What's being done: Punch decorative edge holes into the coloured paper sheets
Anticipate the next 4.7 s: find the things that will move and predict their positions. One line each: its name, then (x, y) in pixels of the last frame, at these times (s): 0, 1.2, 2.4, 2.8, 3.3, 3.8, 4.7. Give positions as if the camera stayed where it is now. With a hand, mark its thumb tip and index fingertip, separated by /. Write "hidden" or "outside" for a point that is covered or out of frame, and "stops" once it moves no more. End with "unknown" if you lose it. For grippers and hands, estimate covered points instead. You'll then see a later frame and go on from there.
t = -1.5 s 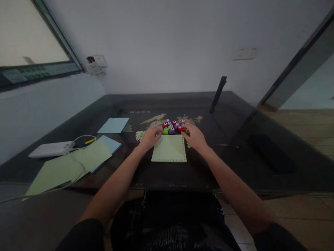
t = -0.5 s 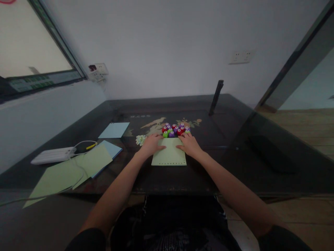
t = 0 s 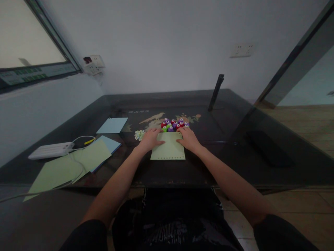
light green paper sheet with punched edges: (168, 146) (168, 143) (172, 121) (170, 121) (156, 115) (158, 116) (171, 114)
left hand: (164, 142)/(163, 132) (162, 131)/(159, 124) (166, 132)/(165, 135) (166, 134)/(163, 140) (158, 128)/(157, 131) (159, 128)/(159, 131) (174, 129)/(174, 128)
right hand: (177, 139)/(177, 133) (178, 133)/(178, 133) (183, 129)/(182, 127) (184, 127)/(184, 126) (186, 122)/(186, 125) (177, 127)/(180, 124) (189, 135)/(190, 131)

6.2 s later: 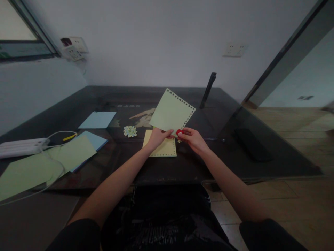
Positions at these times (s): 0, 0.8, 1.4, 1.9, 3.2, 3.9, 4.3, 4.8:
left hand: (173, 131)/(172, 126) (174, 131)/(172, 129) (174, 132)/(173, 130) (174, 132)/(173, 132) (175, 133)/(174, 134) (175, 133)/(174, 135) (174, 132)/(174, 131) (175, 132)/(174, 132)

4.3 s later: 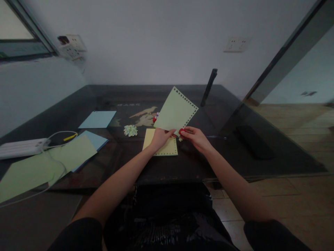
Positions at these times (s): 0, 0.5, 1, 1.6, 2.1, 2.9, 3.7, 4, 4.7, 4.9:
small red craft punch: (182, 131) (183, 131) (183, 131) (183, 131) (185, 132) (186, 131) (192, 122) (198, 114) (193, 114) (195, 116)
right hand: (181, 133)/(182, 131) (181, 134)/(183, 130) (182, 133)/(184, 129) (181, 134)/(184, 129) (182, 135)/(183, 129) (186, 127)/(187, 127) (192, 124)/(193, 119) (194, 117)/(195, 112) (190, 117)/(190, 114) (189, 117)/(189, 116)

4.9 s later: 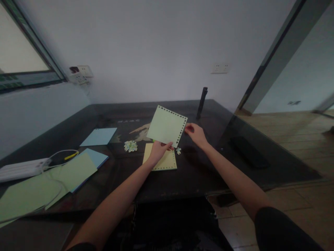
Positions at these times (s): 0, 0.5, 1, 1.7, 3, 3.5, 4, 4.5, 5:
light green paper sheet with punched edges: (167, 127) (166, 127) (168, 127) (169, 127) (171, 129) (175, 134) (176, 135) stops
left hand: (173, 143)/(172, 144) (173, 144)/(172, 144) (173, 144)/(173, 144) (175, 145)/(174, 144) (175, 144)/(173, 144) (162, 135)/(153, 127) (173, 146)/(173, 143) (173, 146)/(173, 146) (173, 146)/(173, 147)
right hand: (185, 131)/(185, 130) (179, 139)/(180, 142) (177, 142)/(181, 143) (178, 142)/(181, 144) (178, 143)/(178, 145) (178, 143)/(179, 145) (177, 143)/(178, 146) stops

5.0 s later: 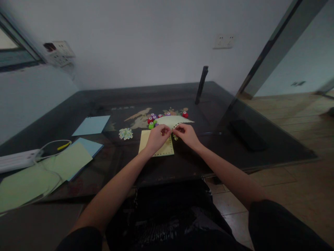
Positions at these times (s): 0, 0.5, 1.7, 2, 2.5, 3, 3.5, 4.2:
light green paper sheet with punched edges: (174, 121) (174, 121) (177, 121) (178, 121) (182, 120) (188, 119) (182, 120) (169, 111)
left hand: (169, 132)/(170, 133) (170, 132)/(170, 133) (171, 130)/(170, 131) (171, 130)/(170, 131) (168, 126)/(168, 127) (173, 136)/(174, 136) (167, 122)/(173, 126) (165, 121)/(165, 117)
right hand: (172, 130)/(175, 133) (172, 130)/(175, 132) (172, 130)/(175, 132) (172, 129)/(175, 131) (179, 122)/(182, 125) (181, 119)/(184, 122) (178, 123)/(181, 125) (169, 133)/(171, 133)

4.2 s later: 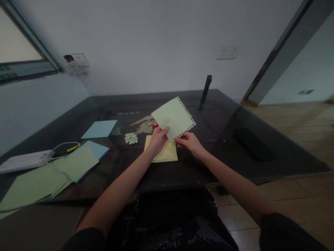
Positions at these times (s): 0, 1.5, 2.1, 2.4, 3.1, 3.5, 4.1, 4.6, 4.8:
light green paper sheet with punched edges: (174, 118) (201, 130) (205, 146) (205, 145) (206, 145) stops
left hand: (170, 128)/(170, 124) (188, 135)/(188, 136) (195, 149)/(197, 144) (201, 155)/(201, 148) (200, 148)/(203, 141) (152, 133)/(156, 131) (155, 143)/(153, 136) stops
right hand: (174, 139)/(175, 139) (214, 132)/(216, 125) (219, 145)/(218, 144) (219, 147)/(215, 143) (221, 142)/(218, 141) (185, 139)/(182, 136) (169, 140)/(170, 135) (170, 137)/(170, 135) (169, 135)/(171, 137)

